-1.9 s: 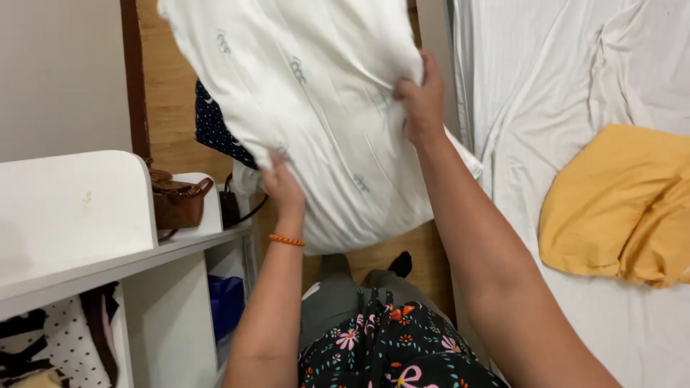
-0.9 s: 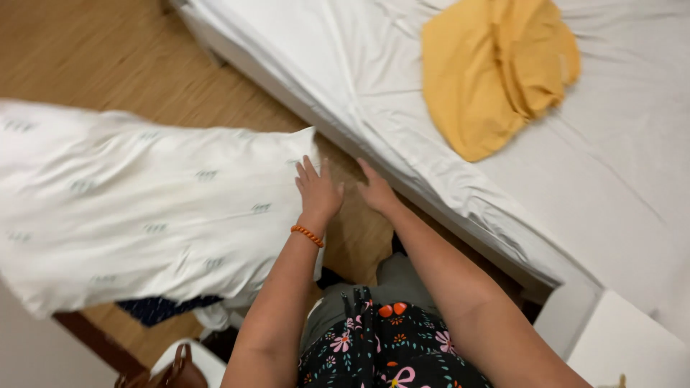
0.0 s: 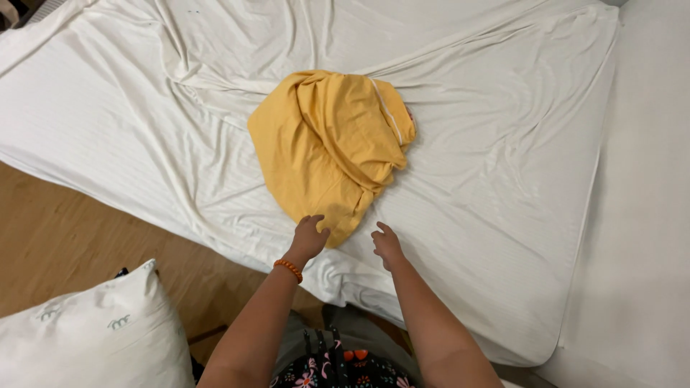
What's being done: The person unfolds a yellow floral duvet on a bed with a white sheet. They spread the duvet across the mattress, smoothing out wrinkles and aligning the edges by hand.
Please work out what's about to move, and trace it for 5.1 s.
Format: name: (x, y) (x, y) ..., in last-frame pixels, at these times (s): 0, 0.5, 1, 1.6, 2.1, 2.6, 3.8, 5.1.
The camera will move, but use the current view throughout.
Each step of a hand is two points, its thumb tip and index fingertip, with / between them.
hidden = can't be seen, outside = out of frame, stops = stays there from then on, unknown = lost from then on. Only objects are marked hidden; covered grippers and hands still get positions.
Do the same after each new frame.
yellow floral duvet: (330, 149) (343, 151) (338, 131) (397, 104) (344, 108) (344, 121) (344, 133) (354, 116)
left hand: (328, 229)/(322, 216) (329, 197)/(319, 181) (311, 141)/(312, 159) (361, 77)/(364, 81) (342, 144)/(348, 137) (281, 43)/(290, 25) (337, 165)/(343, 151) (363, 99)/(371, 102)
right hand: (373, 234)/(377, 223) (368, 209)/(380, 207) (366, 162)/(372, 152) (484, 105)/(504, 102) (351, 130)/(354, 131) (374, 168)/(399, 170) (410, 190)/(416, 181) (394, 160)/(413, 138)

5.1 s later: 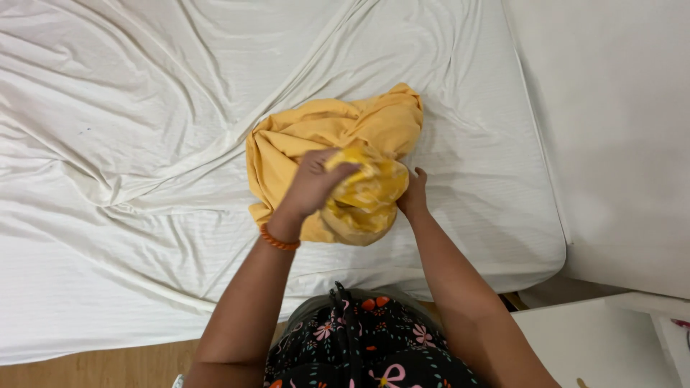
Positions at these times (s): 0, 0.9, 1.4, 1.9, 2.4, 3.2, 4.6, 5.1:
yellow floral duvet: (334, 167) (374, 150) (345, 174) (346, 163) (350, 156) (346, 152) (331, 151) (331, 157)
left hand: (357, 171)/(365, 167) (248, 106)/(240, 107) (352, 217)/(349, 240) (210, 182)/(219, 173) (171, 167)/(151, 172) (335, 190)/(342, 178) (284, 189)/(270, 193) (305, 209)/(286, 208)
right hand: (388, 183)/(399, 156) (546, 70)/(558, 52) (389, 218)/(401, 209) (519, 148)/(508, 141) (512, 91)/(528, 73) (407, 180)/(410, 179) (430, 185)/(423, 189) (428, 182)/(442, 154)

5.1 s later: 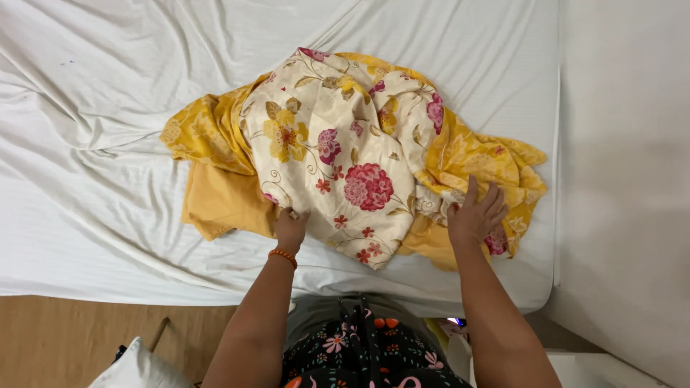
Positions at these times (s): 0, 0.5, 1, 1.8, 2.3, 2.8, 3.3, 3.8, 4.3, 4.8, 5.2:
yellow floral duvet: (345, 160) (331, 163) (381, 186) (366, 186) (366, 182) (371, 173) (382, 173) (366, 193) (387, 208) (356, 213) (375, 208)
left hand: (309, 211)/(288, 206) (291, 213)/(280, 196) (256, 138)/(247, 138) (337, 222)/(339, 226) (334, 231)/(321, 236) (277, 219)/(277, 227) (230, 224)/(222, 222) (320, 230)/(296, 191) (282, 217)/(290, 219) (114, 246)/(131, 239) (273, 292)/(252, 271)
right hand: (451, 205)/(473, 178) (440, 190)/(431, 188) (537, 210)/(560, 201) (353, 269)/(351, 264) (305, 204)/(304, 161) (383, 107)/(377, 103) (486, 121)/(492, 111) (373, 203)/(381, 170) (367, 212)/(399, 171) (449, 115)/(443, 110) (431, 247)/(439, 226)

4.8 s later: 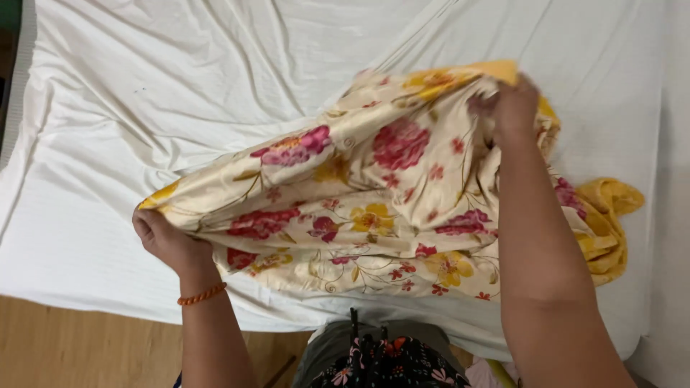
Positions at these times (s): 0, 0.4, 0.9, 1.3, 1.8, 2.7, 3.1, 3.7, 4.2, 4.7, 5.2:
yellow floral duvet: (388, 189) (407, 185) (406, 179) (416, 197) (436, 195) (412, 185) (413, 179) (421, 188) (395, 92) (398, 92) (381, 99)
left hand: (149, 209)/(165, 204) (302, 267)/(282, 245) (322, 255)/(313, 250) (364, 237)/(361, 230) (342, 234)/(342, 232) (338, 231)/(340, 218) (357, 258)/(356, 238) (310, 146)/(310, 155) (283, 69)/(251, 40) (307, 189)/(295, 192) (147, 154)/(123, 169)
right hand: (502, 81)/(494, 76) (470, 233)/(481, 210) (474, 225)/(489, 215) (454, 226)/(467, 214) (388, 228)/(392, 222) (373, 212)/(367, 211) (424, 154)/(467, 158) (477, 143)/(471, 147) (427, 11)/(411, 28) (408, 234)/(411, 208) (419, 228)/(423, 209)

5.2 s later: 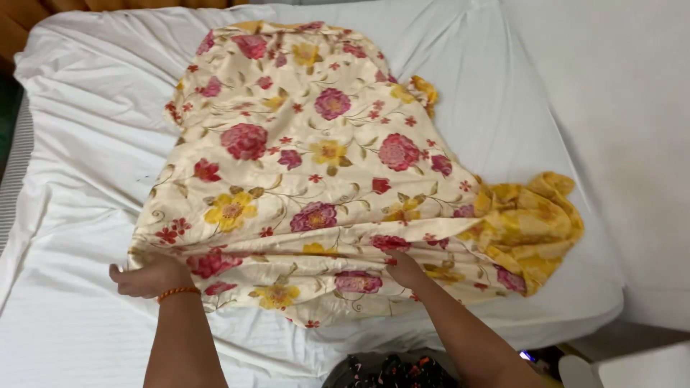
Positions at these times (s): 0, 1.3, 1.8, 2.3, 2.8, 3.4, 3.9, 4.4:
yellow floral duvet: (334, 178) (352, 212) (352, 212) (352, 212) (340, 209) (338, 213) (335, 222) (345, 219)
left hand: (147, 234)/(121, 254) (439, 331)/(425, 316) (378, 332)/(373, 322) (359, 308)/(358, 299) (336, 281)/(344, 287) (257, 296)/(262, 285) (271, 336)/(276, 330) (220, 327)/(239, 315)
right hand: (387, 267)/(386, 250) (501, 301)/(493, 302) (443, 309)/(436, 305) (410, 282)/(409, 284) (416, 247)/(411, 248) (452, 243)/(443, 244) (365, 295)/(397, 314) (408, 311)/(405, 302)

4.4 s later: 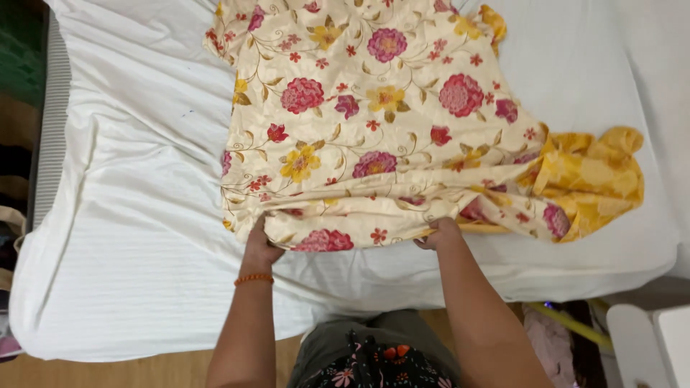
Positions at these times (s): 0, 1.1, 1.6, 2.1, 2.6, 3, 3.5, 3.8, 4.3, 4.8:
yellow floral duvet: (377, 129) (343, 117) (333, 116) (347, 133) (368, 142) (458, 93) (406, 126) (436, 129) (436, 129) (438, 95)
left hand: (259, 208)/(276, 201) (309, 199)/(300, 186) (371, 215)/(372, 211) (380, 241)/(382, 243) (341, 230)/(346, 225) (290, 169)/(300, 155) (359, 231)/(343, 250) (403, 214)/(392, 209) (430, 201)/(424, 195) (454, 185)/(448, 181)
right hand: (429, 220)/(427, 213) (390, 219)/(386, 217) (444, 246)/(441, 240) (481, 237)/(477, 234) (465, 200)/(455, 203) (608, 120)/(581, 108) (510, 224)/(508, 222) (495, 228)/(492, 223) (506, 230)/(500, 226) (512, 197)/(520, 186)

